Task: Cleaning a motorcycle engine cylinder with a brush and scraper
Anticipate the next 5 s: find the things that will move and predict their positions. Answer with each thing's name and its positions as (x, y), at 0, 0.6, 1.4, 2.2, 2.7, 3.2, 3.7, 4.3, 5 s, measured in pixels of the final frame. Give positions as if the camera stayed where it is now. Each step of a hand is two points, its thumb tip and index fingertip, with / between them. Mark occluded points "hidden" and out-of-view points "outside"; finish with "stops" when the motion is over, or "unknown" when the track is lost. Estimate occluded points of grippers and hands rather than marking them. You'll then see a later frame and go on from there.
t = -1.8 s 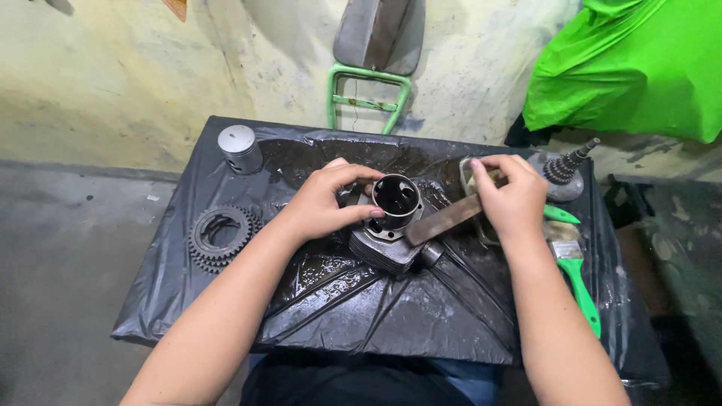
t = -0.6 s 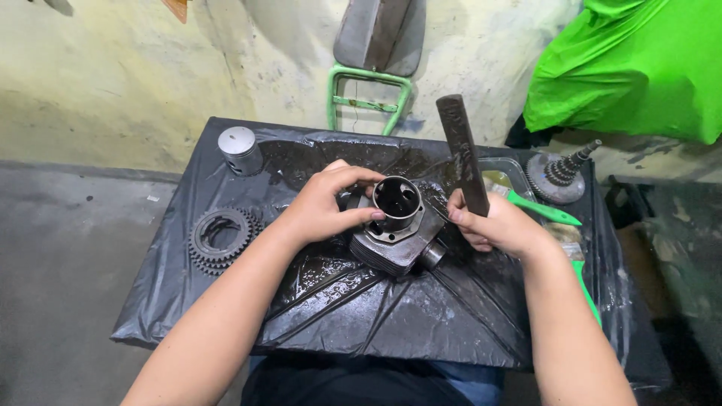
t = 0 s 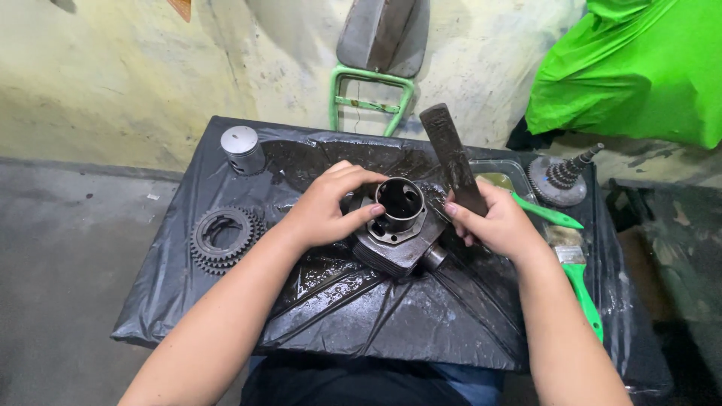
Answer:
flat rusty metal scraper bar: (456, 168) (426, 184) (430, 191) (498, 164) (460, 199) (449, 227) stops
green-handled paintbrush: (534, 209) (534, 209) (534, 209) (534, 209) (534, 209) (534, 209) (527, 205) (525, 189) (539, 167)
left hand: (385, 207)/(388, 180) (366, 178)/(365, 141) (386, 213)/(382, 180) (388, 222)/(386, 196) (389, 219)/(388, 194) (389, 230)/(387, 194) (385, 227)/(387, 195) stops
right hand: (450, 209)/(447, 205) (461, 211)/(447, 192) (461, 212)/(447, 191) (527, 184)/(515, 179) (481, 216)/(478, 204) (462, 249)/(466, 231) (527, 212)/(547, 199) (532, 190)/(546, 181) (553, 157)/(552, 163)

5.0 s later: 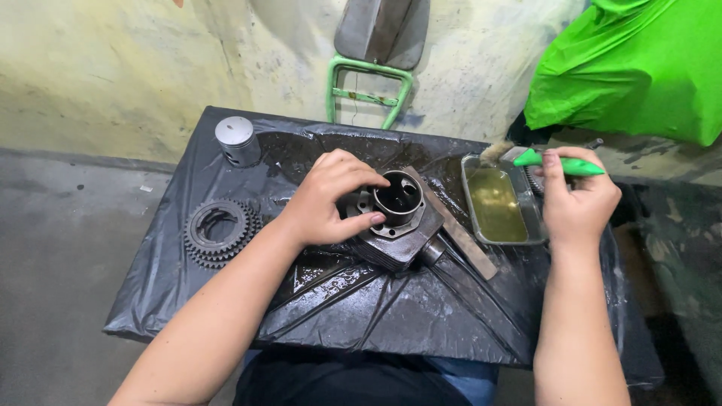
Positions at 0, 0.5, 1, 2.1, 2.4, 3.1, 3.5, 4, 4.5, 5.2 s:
flat rusty metal scraper bar: (450, 223) (450, 223) (450, 223) (450, 221) (453, 224) (461, 230) (473, 242) (489, 257) stops
green-handled paintbrush: (539, 160) (520, 171) (535, 170) (517, 178) (517, 178) (517, 178) (517, 178) (515, 177) (518, 178) (512, 171)
right hand: (552, 151)/(552, 157) (526, 162)/(527, 164) (577, 158)/(576, 158) (447, 231)/(463, 227) (445, 232)/(457, 219) (449, 237)/(456, 212) (446, 235)/(445, 205) (518, 176)/(524, 171) (553, 165)/(572, 160) (497, 175)/(495, 164)

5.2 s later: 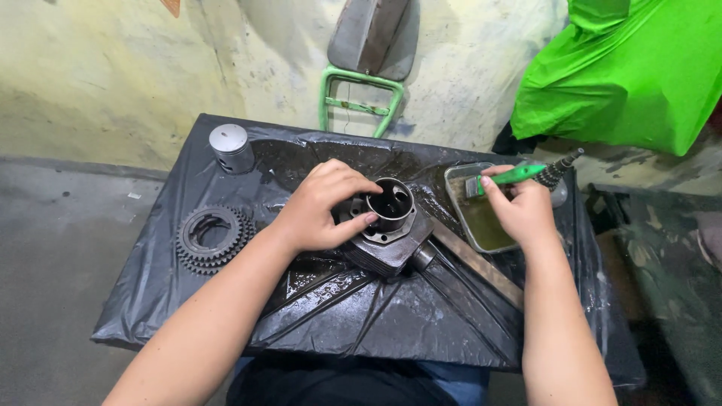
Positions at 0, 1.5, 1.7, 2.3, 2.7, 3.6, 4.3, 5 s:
green-handled paintbrush: (500, 179) (511, 181) (508, 180) (509, 181) (509, 180) (514, 176) (475, 210) (476, 221)
right hand: (485, 183)/(483, 173) (503, 174)/(504, 175) (501, 173)/(504, 173) (502, 174)/(502, 174) (505, 173)/(506, 172) (510, 172)/(508, 169) (482, 198)/(469, 202) (474, 215)/(462, 222)

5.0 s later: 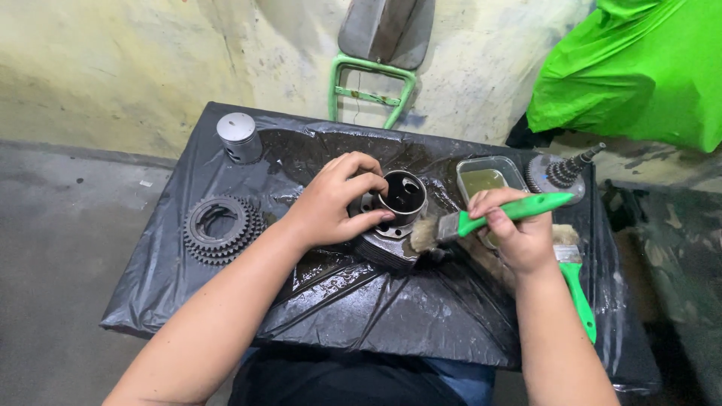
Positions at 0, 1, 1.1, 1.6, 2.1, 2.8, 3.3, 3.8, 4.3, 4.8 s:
green-handled paintbrush: (487, 217) (476, 230) (481, 224) (495, 213) (495, 208) (499, 205) (464, 236) (479, 229) (383, 223) (443, 248)
left hand: (392, 213)/(387, 194) (392, 214)/(386, 195) (392, 214)/(386, 195) (393, 213)/(385, 194) (393, 214)/(385, 195) (394, 214)/(386, 196) (396, 214)/(385, 196) (377, 184)/(383, 164) (333, 138)/(349, 133) (333, 141)/(344, 140)
right hand: (486, 211)/(473, 217) (467, 220)/(464, 234) (475, 217)/(471, 228) (493, 201)/(492, 218) (496, 193)/(492, 210) (501, 189)/(494, 207) (455, 221)/(453, 240) (477, 215)/(472, 234) (370, 222)/(372, 217) (430, 239)/(434, 245)

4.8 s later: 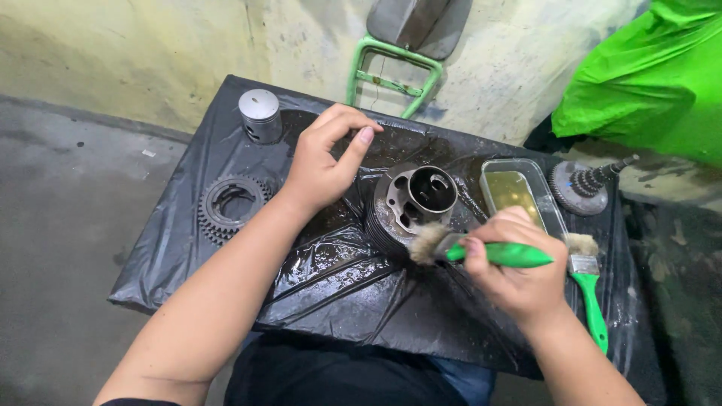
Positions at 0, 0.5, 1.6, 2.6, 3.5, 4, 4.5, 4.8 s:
green-handled paintbrush: (475, 250) (504, 246) (518, 174) (412, 145) (393, 198) (511, 234) (519, 224) (523, 218)
left hand: (371, 129)/(381, 128) (380, 140)/(387, 142) (385, 144)/(392, 146) (347, 114)/(360, 118) (353, 119)/(365, 121) (356, 121)/(366, 124) (359, 123)/(370, 128) (362, 126)/(373, 130)
right hand: (463, 240)/(464, 247) (500, 234)/(490, 240) (526, 157)/(502, 167) (398, 126)/(414, 141) (374, 185)/(393, 199) (509, 219)/(503, 236) (530, 206)/(506, 220) (534, 198)/(513, 217)

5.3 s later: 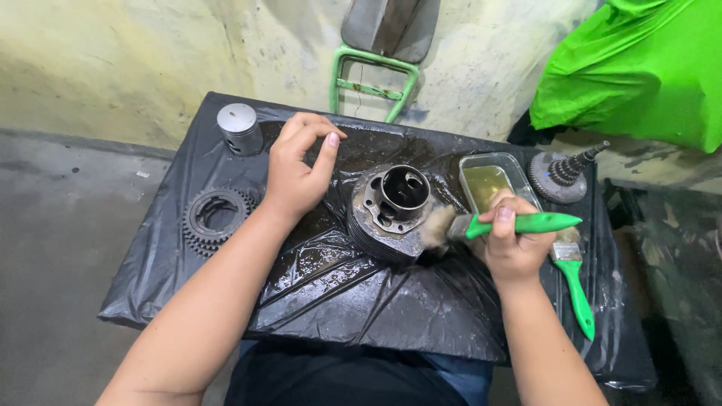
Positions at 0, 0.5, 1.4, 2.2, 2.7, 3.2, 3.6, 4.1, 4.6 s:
green-handled paintbrush: (495, 224) (498, 223) (498, 243) (499, 215) (492, 218) (488, 231) (486, 241) (487, 233) (487, 230)
left hand: (333, 134)/(343, 139) (334, 134)/(343, 139) (334, 135)/(344, 140) (338, 139)/(348, 144) (351, 149)/(357, 153) (353, 151)/(359, 155) (353, 154)/(357, 157) stops
right hand: (507, 205)/(490, 223) (509, 203)/(491, 223) (497, 229)/(486, 243) (511, 196)/(492, 212) (500, 203)/(481, 215) (494, 211)/(479, 228) (491, 222)/(470, 238) (496, 215)/(473, 228) (492, 212)/(476, 222)

